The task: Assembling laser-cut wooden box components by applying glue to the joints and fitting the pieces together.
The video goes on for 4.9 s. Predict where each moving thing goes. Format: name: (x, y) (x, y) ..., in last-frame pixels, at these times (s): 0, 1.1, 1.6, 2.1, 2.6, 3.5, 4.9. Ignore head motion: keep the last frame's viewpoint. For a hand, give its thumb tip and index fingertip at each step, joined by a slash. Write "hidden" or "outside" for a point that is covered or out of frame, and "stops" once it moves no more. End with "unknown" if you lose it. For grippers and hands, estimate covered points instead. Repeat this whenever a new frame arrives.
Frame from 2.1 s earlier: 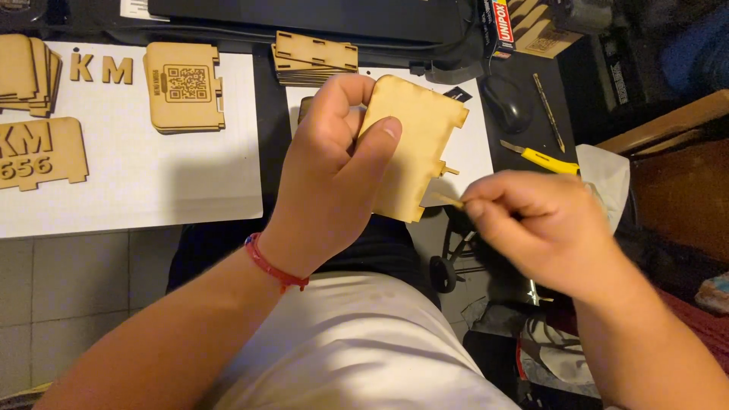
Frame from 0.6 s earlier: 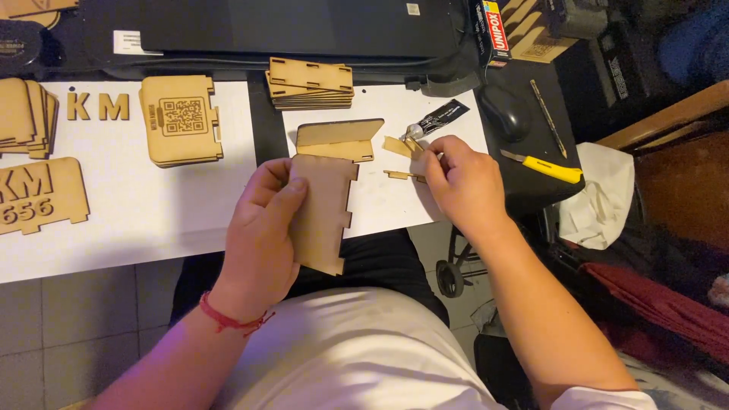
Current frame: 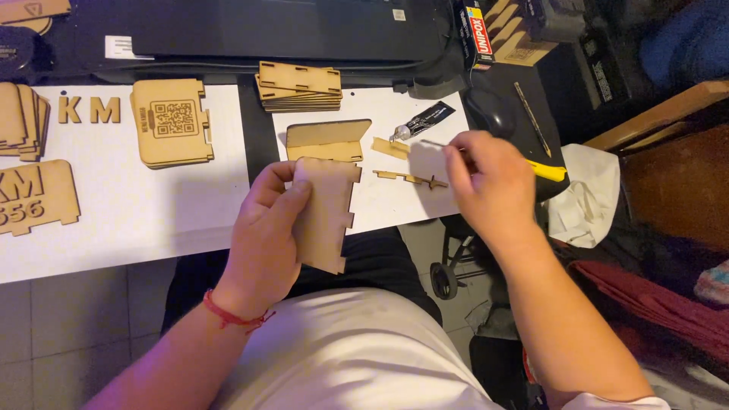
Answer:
wooden panel with KM 656 lettering: (323, 214) (319, 216) (330, 218) (330, 223) (328, 224) (339, 223) (393, 230)
thin wooden applicator stick: (435, 145) (412, 140) (527, 85) (425, 144) (398, 147) (554, 47) (433, 209)
left hand: (308, 184)/(319, 175) (299, 185)/(311, 179) (311, 188)/(313, 180) (311, 194)/(322, 185) (310, 193)/(321, 184) (324, 196)/(325, 188) (382, 195)/(397, 197)
right hand: (451, 148)/(453, 147) (424, 154)/(427, 151) (539, 97)/(543, 103) (438, 157)/(438, 156) (411, 157)/(410, 161) (577, 55)/(577, 81) (457, 217)/(453, 230)

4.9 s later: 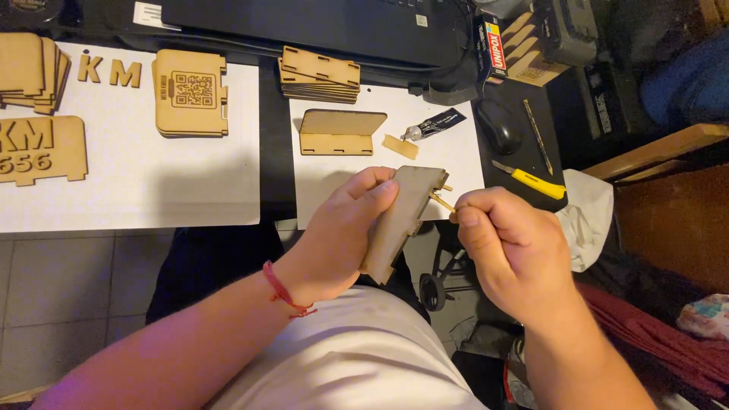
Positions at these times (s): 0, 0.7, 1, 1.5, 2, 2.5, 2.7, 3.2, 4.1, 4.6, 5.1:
wooden panel with KM 656 lettering: (400, 221) (402, 223) (404, 225) (402, 225) (401, 224) (407, 218) (405, 209) (408, 212) (411, 214) stops
thin wooden applicator stick: (443, 203) (443, 224) (443, 220) (453, 206) (440, 225) (460, 250) (447, 248) (430, 234) (432, 263) (431, 252) (431, 250)
right hand: (467, 212)/(460, 225) (463, 231)/(460, 243) (464, 226)/(461, 239) (475, 219)/(474, 222) (460, 235)/(460, 235) (478, 252)/(474, 256) (466, 252)/(461, 252) (449, 242)/(444, 245) (445, 257)/(437, 285) (444, 250)/(436, 275) (441, 248)/(438, 271)

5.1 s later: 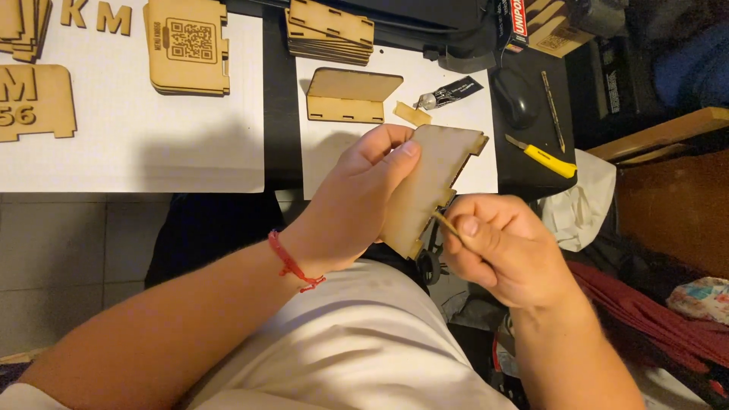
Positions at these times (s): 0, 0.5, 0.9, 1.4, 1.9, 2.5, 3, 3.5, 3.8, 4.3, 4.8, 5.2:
wooden panel with KM 656 lettering: (431, 188) (434, 190) (440, 187) (432, 157) (387, 117) (311, 153) (308, 150) (349, 179) (372, 193) (380, 185) stops
thin wooden applicator stick: (449, 225) (443, 254) (445, 262) (492, 233) (490, 157) (438, 89) (418, 96) (445, 121) (429, 115) (430, 111) (422, 120) (423, 128)
left hand: (413, 144)/(424, 160) (418, 143)/(429, 151) (422, 143)/(428, 143) (409, 129)/(412, 114) (360, 127)/(358, 108) (284, 156)/(269, 137) (284, 154)/(273, 134) (337, 149)/(361, 139) (388, 161)/(395, 102) (394, 151)/(396, 110) (403, 145)/(393, 114) (395, 143)/(388, 121)
right hand: (461, 223)/(454, 247) (456, 250)/(457, 273) (461, 255)/(459, 277) (510, 242)/(505, 245) (504, 164)/(504, 166) (453, 95)/(450, 104) (437, 103)/(440, 99) (462, 122)/(456, 120) (442, 118)/(440, 117) (444, 116)/(440, 111) (435, 128)/(432, 126) (433, 128)/(432, 130)

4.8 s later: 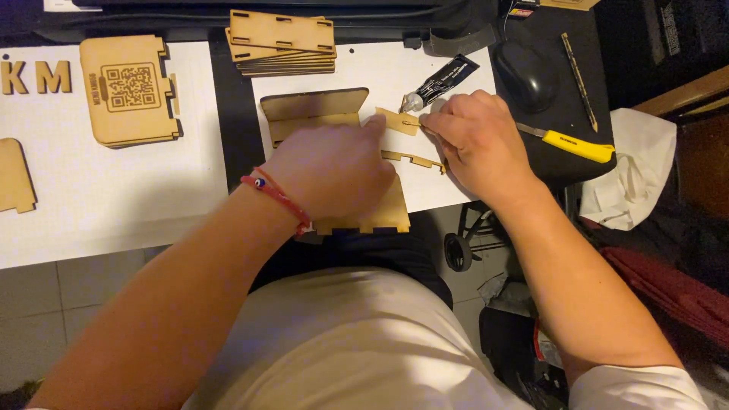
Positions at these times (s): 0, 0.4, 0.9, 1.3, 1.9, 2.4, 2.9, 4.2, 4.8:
wooden panel with KM 656 lettering: (364, 207) (367, 204) (380, 190) (408, 190) (384, 224) (413, 204) (424, 209) (411, 211) (411, 205)
thin wooden applicator stick: (413, 124) (414, 135) (480, 144) (551, 188) (565, 261) (462, 281) (452, 272) (447, 275) (448, 287)
left hand: (386, 164)/(376, 125) (378, 162)/(372, 132) (373, 145)/(395, 117) (379, 162)/(382, 181) (312, 252)/(352, 242) (376, 241)/(354, 238) (382, 246)/(360, 246) (378, 242)/(355, 234) (375, 232)/(354, 226)
right hand: (429, 132)/(427, 129) (425, 134)/(425, 135) (492, 151)/(482, 154) (563, 212)/(557, 202) (575, 272)/(586, 257) (477, 292)/(483, 291) (472, 285)/(475, 276) (470, 291)/(470, 281) (469, 299)/(469, 291)

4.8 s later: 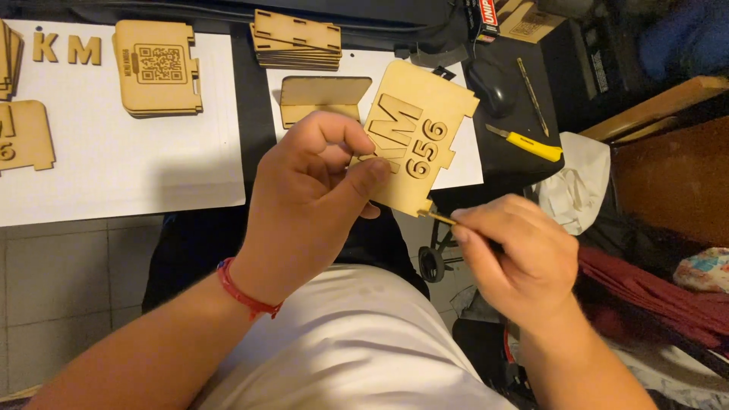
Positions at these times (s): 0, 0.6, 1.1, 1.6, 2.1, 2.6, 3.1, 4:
wooden panel with KM 656 lettering: (415, 138) (412, 134) (416, 138) (412, 137) (401, 139) (408, 128) (404, 133) (311, 39)
thin wooden applicator stick: (440, 218) (446, 209) (436, 214) (437, 205) (431, 208) (440, 204) (430, 207) (406, 96)
left hand: (385, 162)/(369, 157) (382, 160)/(367, 153) (385, 165)/(370, 158) (382, 162)/(368, 156) (373, 160)/(357, 150) (379, 158)/(359, 151) (372, 159)/(353, 149) (292, 73)/(267, 71)
right hand: (457, 224)/(456, 221) (464, 218)/(464, 213) (455, 222)/(450, 223) (456, 215)/(452, 213) (448, 215)/(444, 205) (456, 216)/(456, 211) (440, 219)/(443, 210) (421, 106)/(418, 110)

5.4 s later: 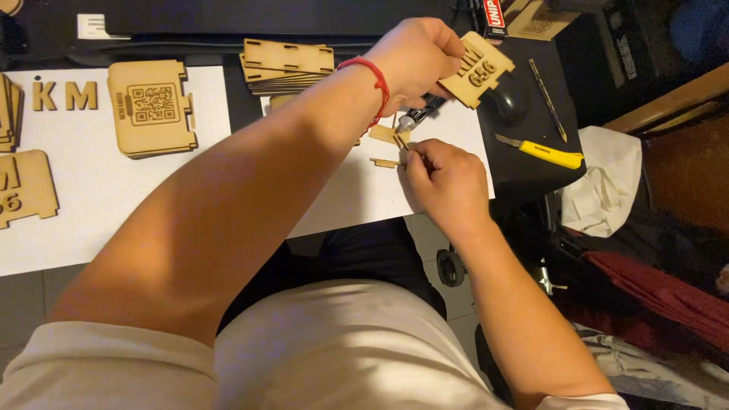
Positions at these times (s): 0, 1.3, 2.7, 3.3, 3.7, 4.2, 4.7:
wooden panel with KM 656 lettering: (475, 69) (472, 81) (490, 36) (466, 77) (476, 91) (477, 103) (471, 112)
thin wooden applicator stick: (402, 142) (399, 139) (466, 129) (535, 128) (519, 139) (516, 149) (514, 162)
left hand: (458, 59)/(465, 57) (458, 74)/(464, 70) (456, 36)/(471, 29) (414, 104)/(414, 95) (412, 123)/(411, 116) (412, 132)/(410, 124) (407, 138)/(404, 128)
right hand: (413, 155)/(411, 153) (411, 150)/(410, 153) (476, 146)/(474, 142) (554, 138)/(556, 148) (537, 153)/(536, 162) (532, 162)/(542, 165) (528, 179)/(545, 184)

